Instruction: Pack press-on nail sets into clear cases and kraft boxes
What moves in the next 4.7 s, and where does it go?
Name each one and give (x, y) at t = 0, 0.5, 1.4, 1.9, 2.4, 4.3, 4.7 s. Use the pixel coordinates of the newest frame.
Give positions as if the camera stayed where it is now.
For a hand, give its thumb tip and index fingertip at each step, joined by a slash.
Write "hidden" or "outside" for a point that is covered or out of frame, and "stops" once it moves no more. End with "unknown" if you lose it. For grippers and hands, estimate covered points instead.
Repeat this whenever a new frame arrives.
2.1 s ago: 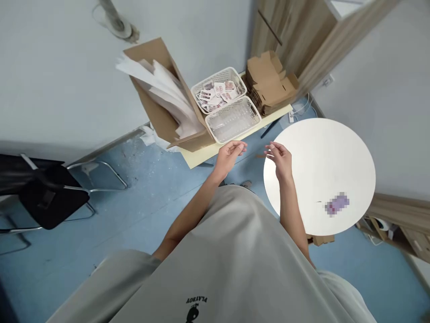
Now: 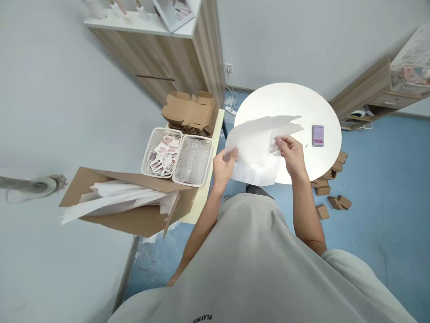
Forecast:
clear case of press-on nails: hidden hidden (255, 150) (267, 156) (269, 156) (271, 156) hidden
white wrapping sheet: (259, 148) (273, 144) (275, 149) (274, 152) (275, 149) (272, 143) (271, 146)
left hand: (237, 147)/(236, 156) (261, 149)/(261, 148) (253, 155)/(256, 147) (264, 160)/(267, 151) (266, 161)/(269, 152) (266, 151)/(264, 158) (264, 157)/(263, 160)
right hand: (276, 136)/(275, 141) (287, 139)/(286, 143) (283, 148)/(284, 150) (285, 158)/(286, 161) (287, 162)/(286, 164) (274, 153)/(275, 156) (272, 158)/(274, 155)

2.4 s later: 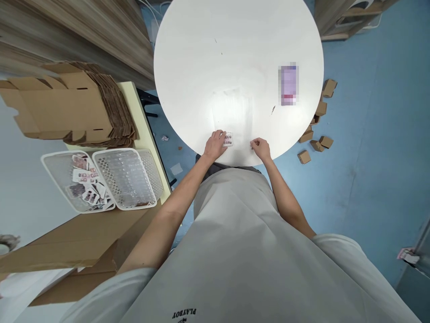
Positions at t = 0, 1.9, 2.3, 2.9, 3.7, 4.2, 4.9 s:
white wrapping sheet: (234, 127) (224, 125) (226, 127) (223, 129) (223, 130) (223, 124) (222, 119)
left hand: (225, 147)/(228, 133) (220, 137)/(222, 144) (222, 143)/(222, 146) (218, 147)/(219, 151) (227, 158)/(226, 139) (220, 138)/(222, 141) (228, 138)/(230, 125)
right hand: (252, 141)/(251, 144) (230, 140)/(234, 141) (230, 146)/(234, 136) (232, 153)/(223, 139) (235, 151)/(227, 139) (227, 137)/(232, 139) (226, 131)/(223, 127)

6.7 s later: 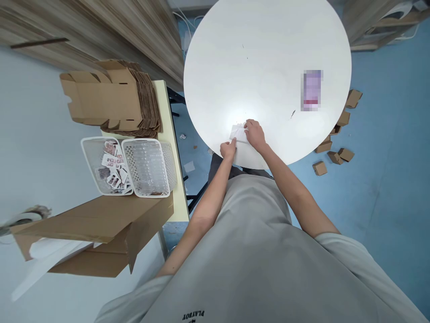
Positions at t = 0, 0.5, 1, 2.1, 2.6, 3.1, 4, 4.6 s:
white wrapping sheet: (239, 134) (230, 128) (208, 107) stops
kraft cardboard mailer box: (103, 100) (103, 100) (103, 100) (97, 103) (98, 104) (84, 102) (250, 103) (251, 121)
right hand: (245, 129)/(242, 128) (237, 130)/(237, 125) (214, 109)/(214, 105) (161, 115)/(168, 124) (162, 120)/(168, 130) (169, 120)/(170, 128) (273, 122)/(272, 122) (267, 126)/(273, 119)

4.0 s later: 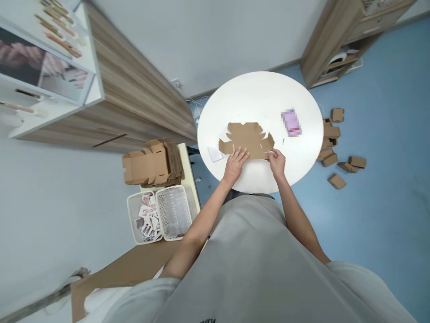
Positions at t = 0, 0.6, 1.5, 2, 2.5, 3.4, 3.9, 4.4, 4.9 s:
kraft cardboard mailer box: (247, 142) (253, 153) (246, 157) (247, 157) (247, 159) (248, 159) (248, 160) (250, 161) (252, 161)
left hand: (237, 163)/(249, 154) (248, 177)/(257, 172) (238, 177)/(238, 167) unknown
right hand: (267, 150)/(268, 150) (266, 154)/(270, 147) (253, 177)/(254, 155) (259, 175)/(255, 158) (258, 176)/(254, 158) (268, 167)/(271, 159) (259, 172)/(260, 173) (264, 172)/(264, 174) (266, 168)/(273, 177)

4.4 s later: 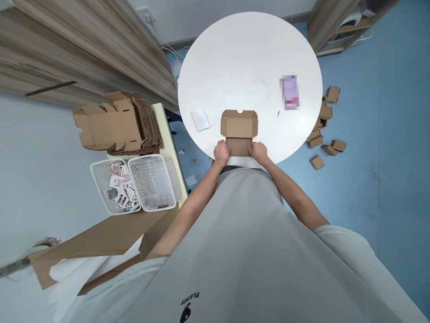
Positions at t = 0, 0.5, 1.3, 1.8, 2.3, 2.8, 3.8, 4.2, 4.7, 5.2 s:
white wrapping sheet: (200, 120) (201, 121) (213, 131) (240, 145) (240, 147) (240, 146) hidden hidden hidden hidden
kraft cardboard mailer box: (239, 135) (241, 135) (241, 135) (241, 134) (240, 134) (240, 133) (240, 153) (241, 152) (240, 138) (240, 135)
left hand: (225, 148)/(226, 145) (209, 131)/(205, 133) (210, 136)/(212, 130) (236, 149)/(235, 145) (238, 148)/(237, 148) (227, 131)/(221, 124) (226, 155)/(229, 145) (227, 162)/(229, 145) (227, 151)/(229, 138) (229, 147)/(228, 137)
right hand: (253, 148)/(252, 150) (256, 143)/(261, 153) (245, 139)/(248, 129) (242, 146)/(244, 141) (244, 146)/(246, 145) (259, 131)/(263, 133) (257, 159)/(252, 147) (255, 161)/(251, 145) (255, 149)/(254, 135) (253, 144)/(253, 135)

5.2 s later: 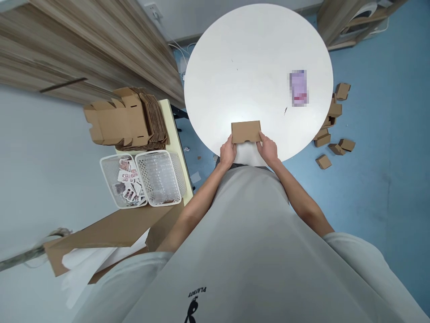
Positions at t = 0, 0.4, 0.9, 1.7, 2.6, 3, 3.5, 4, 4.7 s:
kraft cardboard mailer box: (246, 132) (246, 139) (245, 139) (245, 139) (245, 136) (245, 138) (244, 141) (245, 140) (246, 145)
left hand: (235, 144)/(234, 133) (231, 138)/(234, 142) (230, 138)/(232, 140) (229, 142)/(232, 141) (230, 137)/(229, 133) (230, 141)/(231, 133) (231, 148)/(231, 145) (233, 149)/(231, 148) (239, 153)/(235, 153)
right hand: (258, 141)/(259, 132) (258, 134)/(258, 144) (260, 136)/(258, 144) (263, 142)/(260, 143) (259, 139)/(259, 141) (259, 142)/(257, 135) (258, 147)/(257, 148) (256, 148)/(257, 151) (259, 148)/(260, 148)

